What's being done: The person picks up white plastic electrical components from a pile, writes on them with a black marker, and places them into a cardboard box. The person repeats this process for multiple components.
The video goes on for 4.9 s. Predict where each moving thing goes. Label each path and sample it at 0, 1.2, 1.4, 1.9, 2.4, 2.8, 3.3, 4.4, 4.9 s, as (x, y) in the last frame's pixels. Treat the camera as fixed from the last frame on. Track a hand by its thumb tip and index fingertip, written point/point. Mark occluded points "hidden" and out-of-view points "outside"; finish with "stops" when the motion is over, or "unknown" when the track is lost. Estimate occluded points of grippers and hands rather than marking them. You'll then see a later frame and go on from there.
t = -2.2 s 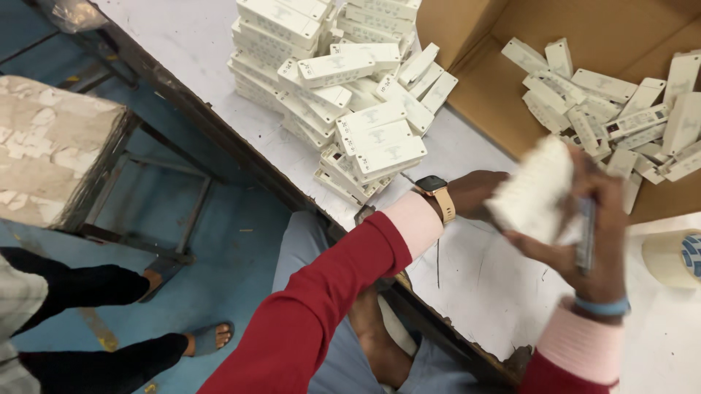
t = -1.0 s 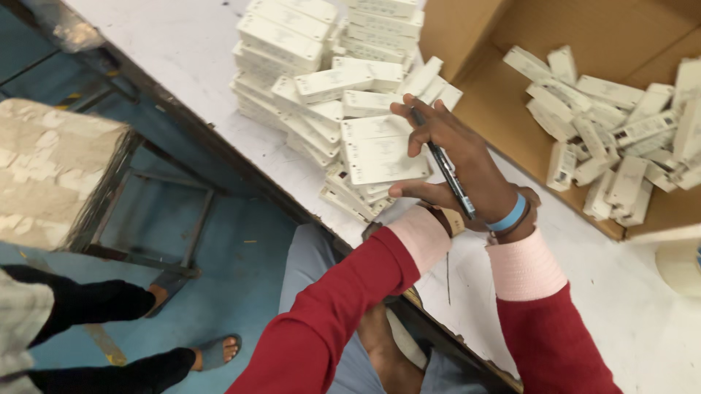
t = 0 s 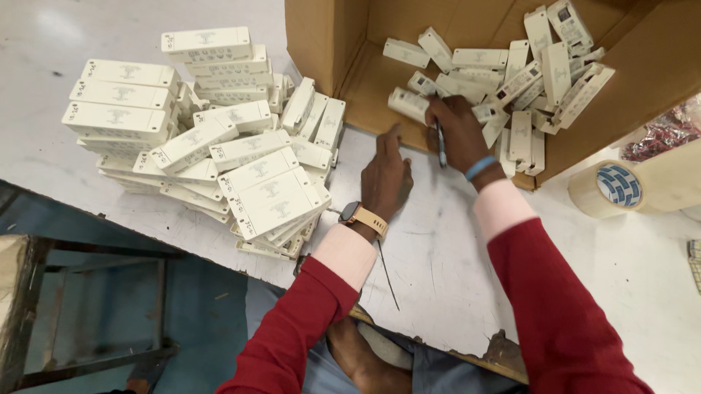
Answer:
black marker: (440, 142) (525, 237) (489, 228) (518, 226) (518, 223) (495, 226) (504, 218) (518, 231) (512, 231)
white plastic component: (411, 105) (442, 214) (437, 213) (441, 221) (442, 228) (440, 226) (442, 228) (455, 236) (452, 235)
white plastic component: hidden (475, 196) (455, 201) (455, 210) (456, 217) (452, 216) (450, 215) (460, 220) (459, 219)
white plastic component: hidden (490, 221) (488, 217) (485, 207) (474, 208) (460, 203) (460, 199) (468, 206) (466, 205)
left hand: (407, 163)/(396, 127) (441, 221)/(436, 191) (439, 233)/(438, 175) (437, 246)/(453, 187) (440, 253)/(454, 166) (439, 256)/(460, 178) (427, 253)/(452, 169) (433, 255)/(459, 171) (430, 250)/(457, 179)
right hand: (432, 125)/(430, 117) (499, 196)/(519, 202) (461, 217)/(481, 210) (483, 224)/(504, 209) (498, 198)/(506, 198) (476, 202)/(495, 203) (494, 196)/(486, 191) (518, 203)/(490, 196) (512, 201)/(486, 197)

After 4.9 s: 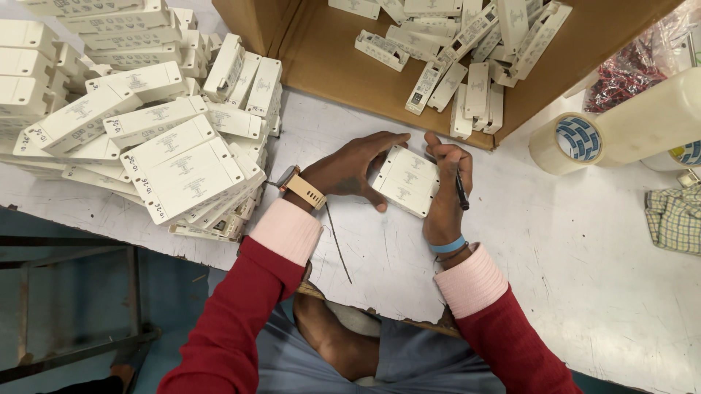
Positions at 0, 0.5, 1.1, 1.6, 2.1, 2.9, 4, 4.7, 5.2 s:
black marker: (460, 188) (449, 190) (438, 196) (437, 194) (437, 191) (437, 190) (442, 184) (443, 181) (447, 180)
white plastic component: (402, 196) (395, 201) (386, 189) stops
white plastic component: (410, 178) (391, 177) (386, 168) stops
left hand: (381, 213)/(407, 135) (378, 226)/(411, 151) stops
right hand: (458, 155)/(435, 152) (418, 181)/(407, 186) (403, 188)/(407, 195) (402, 189)/(409, 197) (403, 186)/(408, 195) (405, 183)/(411, 194) (414, 176)/(414, 185) (411, 173)/(417, 183) (415, 172)/(419, 181)

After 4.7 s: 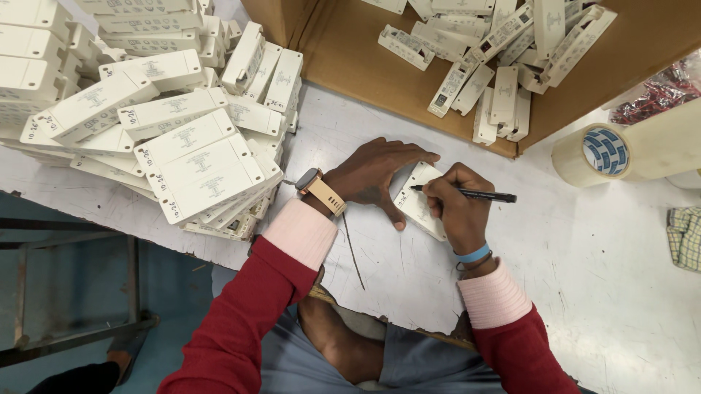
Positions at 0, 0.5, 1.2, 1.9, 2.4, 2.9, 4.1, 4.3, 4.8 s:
black marker: (466, 193) (471, 192) (473, 190) (487, 188) (476, 180) stops
right hand: (432, 182)/(438, 193) (437, 181)/(440, 191) (442, 177)/(443, 189) (459, 171)/(459, 181) (444, 169)/(447, 181) (442, 167)/(448, 179) (445, 164)/(450, 177) stops

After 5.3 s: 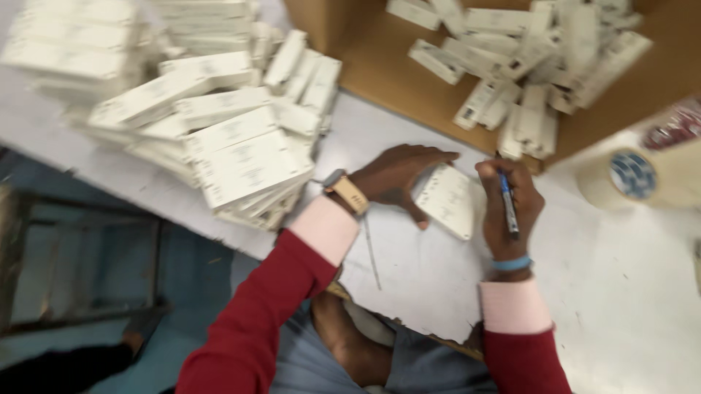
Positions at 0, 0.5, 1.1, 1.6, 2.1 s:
black marker: (507, 201) (514, 194) (271, 120) (433, 24) (425, 0)
white plastic component: (444, 217) (464, 177) (241, 150) (259, 168) (259, 168)
white plastic component: (450, 199) (471, 161) (228, 124) (253, 142) (253, 142)
white plastic component: (457, 182) (477, 146) (200, 91) (239, 108) (239, 108)
left hand: (421, 228)/(456, 151) (428, 199)/(449, 133) (428, 136)/(423, 105) (425, 123)/(419, 120) (423, 125)/(419, 118)
right hand: (477, 172)/(485, 168) (443, 183)/(498, 159) (228, 167)/(227, 102) (418, 21)/outside outside

